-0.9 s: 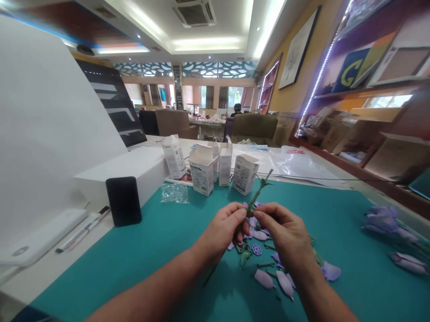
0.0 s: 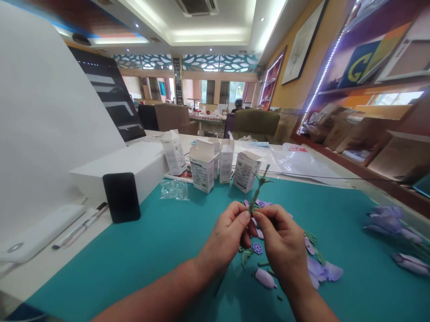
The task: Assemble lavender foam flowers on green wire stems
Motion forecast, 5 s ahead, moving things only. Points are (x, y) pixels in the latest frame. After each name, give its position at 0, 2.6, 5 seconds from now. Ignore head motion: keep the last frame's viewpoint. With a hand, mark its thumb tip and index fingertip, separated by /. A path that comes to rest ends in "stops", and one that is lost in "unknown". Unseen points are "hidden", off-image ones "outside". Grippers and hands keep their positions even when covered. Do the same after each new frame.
long green flower stem: (245, 224) (224, 233) (221, 239)
left hand: (251, 212)/(253, 220) (236, 207)/(237, 218) (232, 211)/(234, 217)

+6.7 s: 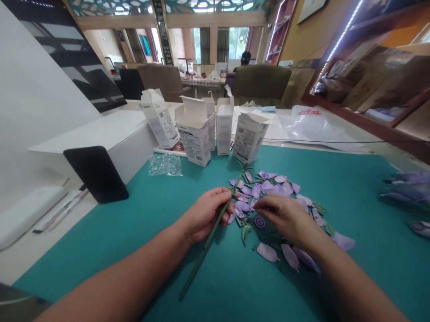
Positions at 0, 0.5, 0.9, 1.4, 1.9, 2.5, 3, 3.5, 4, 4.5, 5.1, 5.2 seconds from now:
right hand: (259, 208)/(255, 212) (257, 211)/(256, 216) (275, 204)/(270, 204) unknown

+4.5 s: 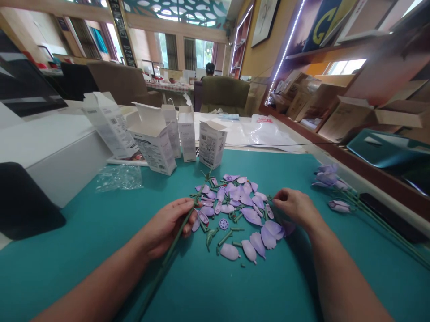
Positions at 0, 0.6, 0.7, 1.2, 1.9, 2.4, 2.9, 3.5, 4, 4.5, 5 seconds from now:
long green flower stem: (179, 233) (176, 239) (177, 239) (178, 237) (175, 234) (174, 231) (170, 226) (164, 220) (166, 218) stops
left hand: (199, 202)/(195, 210) (196, 203)/(198, 209) (196, 203)/(197, 210) (196, 204)/(198, 210) (191, 199)/(195, 204) (189, 199)/(194, 202) (183, 193)/(187, 197) (177, 188)/(181, 192) stops
right hand: (277, 202)/(275, 204) (265, 210)/(263, 213) (264, 211)/(262, 213) (263, 209)/(262, 212) (258, 202)/(255, 199) (248, 209)/(246, 208) (229, 206)/(230, 214) (229, 204)/(222, 203) (240, 207)/(230, 201) (257, 192)/(250, 190) (256, 202)/(248, 205)

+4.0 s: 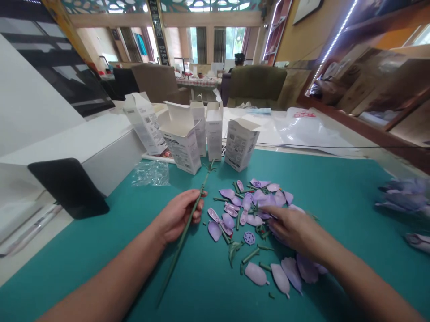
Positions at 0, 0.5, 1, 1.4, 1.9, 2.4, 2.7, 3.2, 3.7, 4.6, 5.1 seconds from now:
long green flower stem: (189, 222) (189, 220) (191, 220) (191, 218) (193, 217) (195, 216) (196, 214) (198, 214) (198, 213) (196, 215) (193, 218)
left hand: (200, 193)/(205, 196) (200, 193)/(207, 196) (202, 194)/(207, 197) (204, 193)/(209, 197) (207, 193)/(208, 197) (206, 191)/(210, 197) (209, 195)/(208, 199) (210, 196)/(208, 200) (209, 195)/(208, 199) stops
right hand: (270, 220)/(257, 210) (293, 205)/(282, 201) (291, 218)/(280, 219) (292, 216)/(276, 210) (300, 209)/(286, 206) (322, 217)/(320, 221) (317, 223)/(315, 224) (319, 216)/(316, 221) (322, 215)/(313, 217) (303, 204)/(300, 208) (270, 187)/(258, 182)

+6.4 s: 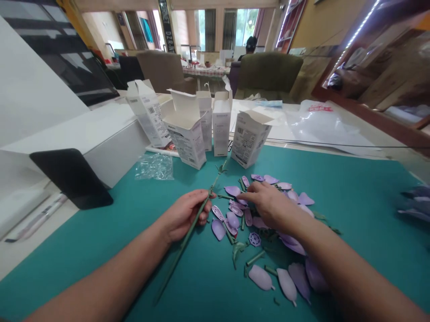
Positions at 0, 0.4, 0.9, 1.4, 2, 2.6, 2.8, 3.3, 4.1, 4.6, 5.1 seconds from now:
long green flower stem: (194, 223) (192, 225) (194, 225) (194, 224) (195, 223) (195, 224) (195, 224) (195, 225) (198, 238) (202, 239) (206, 245)
small green connector piece: hidden hidden hidden hidden hidden hidden hidden hidden (245, 208) (265, 218) (244, 226)
broad lavender petal: (292, 243) (292, 243) (290, 234) (297, 214) (277, 200) (277, 197) hidden hidden hidden hidden hidden
left hand: (209, 193)/(214, 198) (210, 193)/(214, 198) (211, 193)/(215, 199) (211, 192)/(216, 198) (212, 193)/(216, 198) (213, 194)/(215, 199) (212, 193)/(215, 199) (212, 195)/(216, 200) (220, 206)/(219, 213) (224, 209)/(223, 214) (230, 216)/(227, 224)
right hand: (258, 204)/(238, 199) (281, 194)/(266, 190) (295, 241)/(276, 221) (305, 225)/(290, 212) (276, 210)/(272, 212) (277, 210)/(270, 210) (264, 217)/(263, 218) (261, 211)/(257, 212) (247, 212)/(245, 206) (266, 222)/(264, 218) (248, 230)/(245, 226)

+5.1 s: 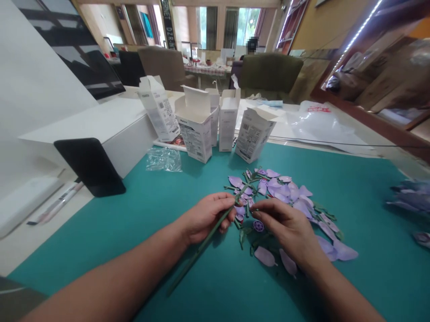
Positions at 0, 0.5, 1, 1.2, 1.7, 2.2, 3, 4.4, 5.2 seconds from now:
long green flower stem: (218, 224) (217, 223) (217, 217) (220, 214) (241, 194) (239, 196) (242, 195) (246, 195) (241, 181)
small green connector piece: (251, 210) (239, 203) (238, 197) (246, 195) (256, 192) (254, 194) (257, 198) (263, 196) hidden
left hand: (240, 200)/(237, 207) (237, 197)/(232, 205) (233, 189)/(233, 201) (236, 187)/(239, 198) (248, 178)/(247, 189) (248, 181)/(248, 192) (261, 201)/(251, 200) (251, 197)/(248, 192) (252, 182)/(244, 187)
right hand: (255, 213)/(252, 210) (241, 208)/(242, 206) (243, 197)/(241, 203) (250, 196)/(247, 201) (258, 193)/(254, 198) (257, 195)/(253, 202) (258, 198)/(254, 204) (268, 194)/(265, 202) (341, 215)/(331, 212)

